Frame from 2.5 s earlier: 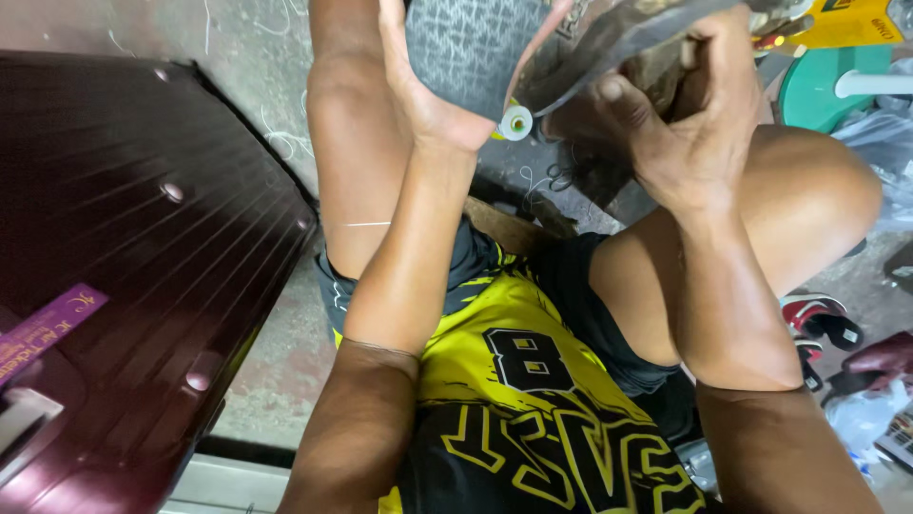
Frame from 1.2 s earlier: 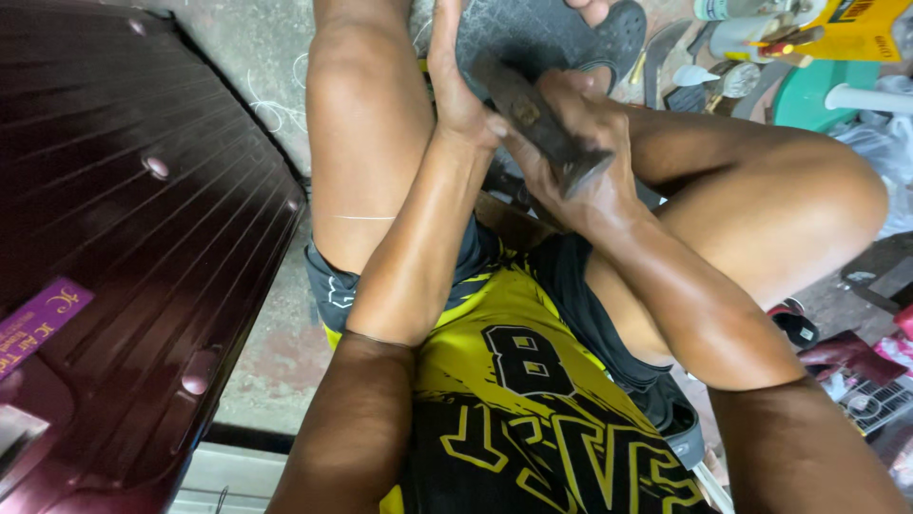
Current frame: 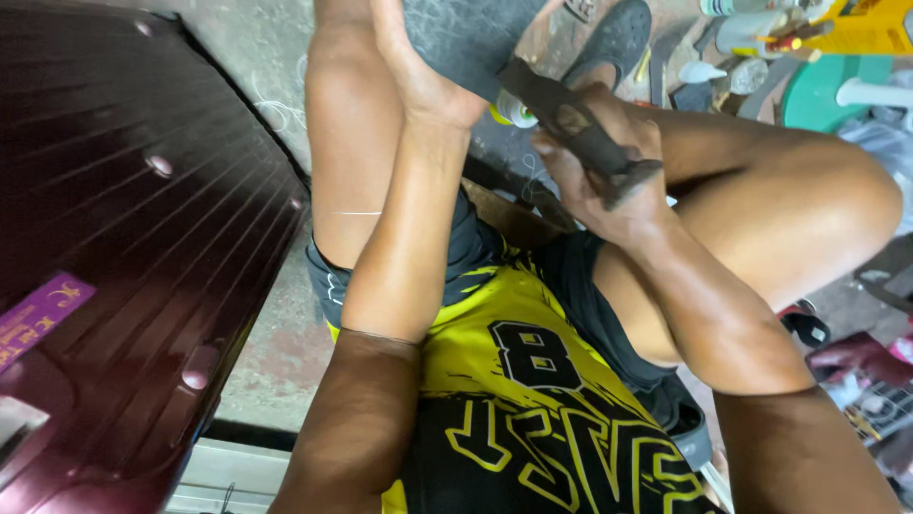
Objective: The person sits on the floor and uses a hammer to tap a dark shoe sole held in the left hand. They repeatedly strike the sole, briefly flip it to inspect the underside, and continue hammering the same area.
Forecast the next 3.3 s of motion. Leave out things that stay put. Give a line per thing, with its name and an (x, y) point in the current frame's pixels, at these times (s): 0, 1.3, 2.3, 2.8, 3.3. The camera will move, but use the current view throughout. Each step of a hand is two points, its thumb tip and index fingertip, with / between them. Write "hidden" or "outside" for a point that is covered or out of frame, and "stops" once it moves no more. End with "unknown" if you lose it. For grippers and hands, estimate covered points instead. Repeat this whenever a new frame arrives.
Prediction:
dark rubber heel sole with tan underside: (468, 36) (466, 35) hidden hidden outside
wooden-handled hammer: (573, 123) (571, 79) (644, 86) (731, 94) outside
right hand: (543, 133)/(558, 126) (539, 84)/(545, 55) (598, 98)/(595, 75) (658, 80)/(659, 56) outside

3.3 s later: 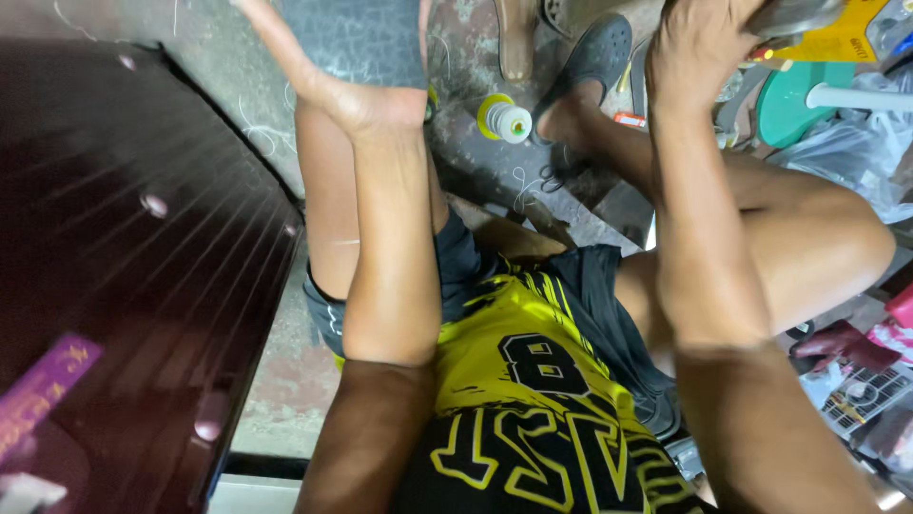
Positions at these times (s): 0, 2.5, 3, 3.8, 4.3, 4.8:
dark rubber heel sole with tan underside: (357, 36) outside outside (438, 34) (434, 20) (463, 21)
wooden-handled hammer: (792, 14) hidden hidden (785, 53) (824, 25) (586, 79)
left hand: (246, 12)/outside outside outside outside outside outside

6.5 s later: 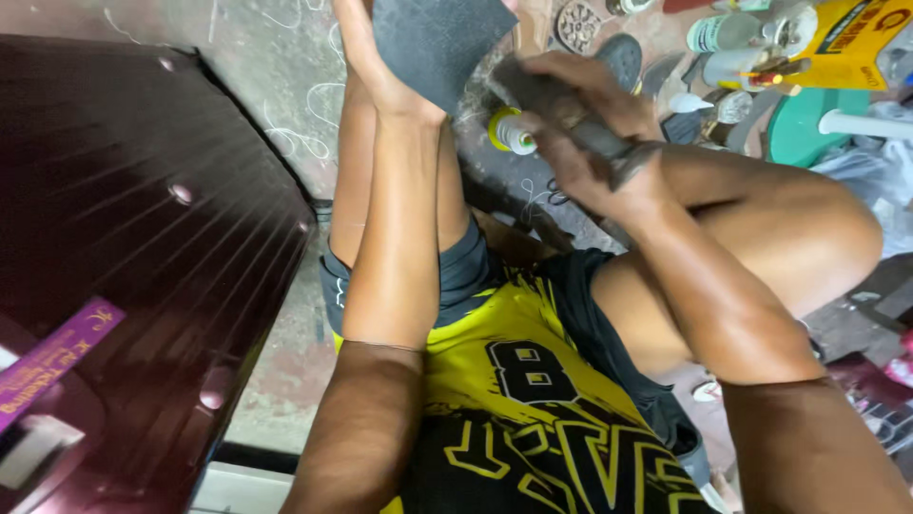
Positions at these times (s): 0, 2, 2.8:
dark rubber heel sole with tan underside: (435, 40) (446, 50) (455, 72)
wooden-handled hammer: (571, 117) (476, 105) (526, 62)
left hand: outside (365, 25)/(423, 12) (370, 16)/(430, 10)
right hand: (527, 117)/(541, 67) (443, 115)/(450, 80) (469, 50)/(482, 38)

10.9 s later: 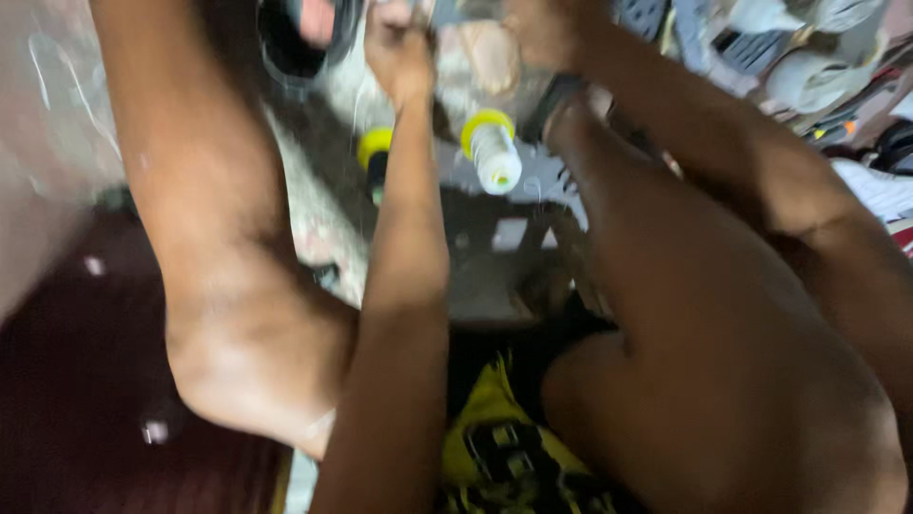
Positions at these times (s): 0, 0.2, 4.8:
left hand: outside outside outside/(421, 8)

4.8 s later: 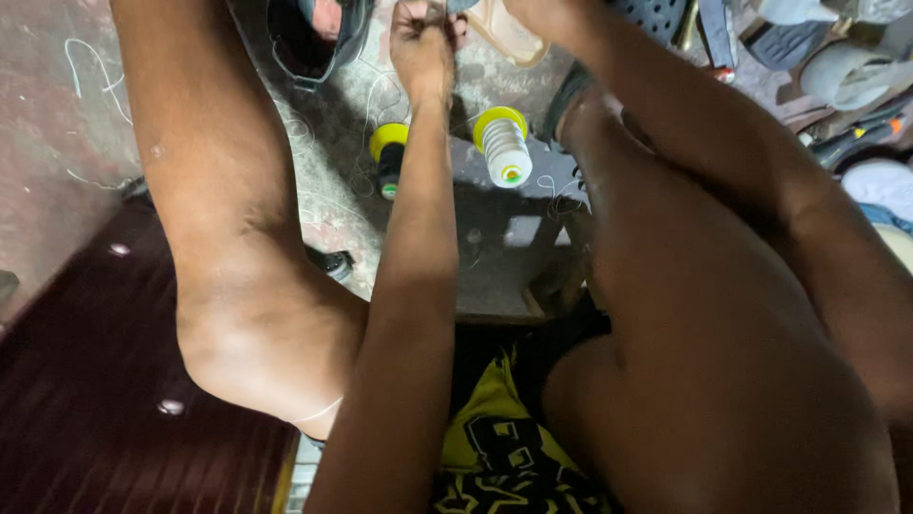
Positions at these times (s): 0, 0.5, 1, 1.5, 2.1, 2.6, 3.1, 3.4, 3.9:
dark rubber heel sole with tan underside: (456, 4) outside outside (441, 59) outside outside (480, 35) (500, 62) (491, 84)
wooden-handled hammer: hidden outside outside hidden hidden (467, 17) stops
white paper scrap: hidden hidden hidden (500, 70) (523, 34) (536, 116) (558, 96) hidden hidden
left hand: outside outside (412, 15)/(409, 9) (416, 59)/(467, 37) (466, 75)/(508, 53) (525, 124)/(510, 97) (430, 90)/(431, 72) (469, 96)/(456, 48) (446, 123)/(432, 78)

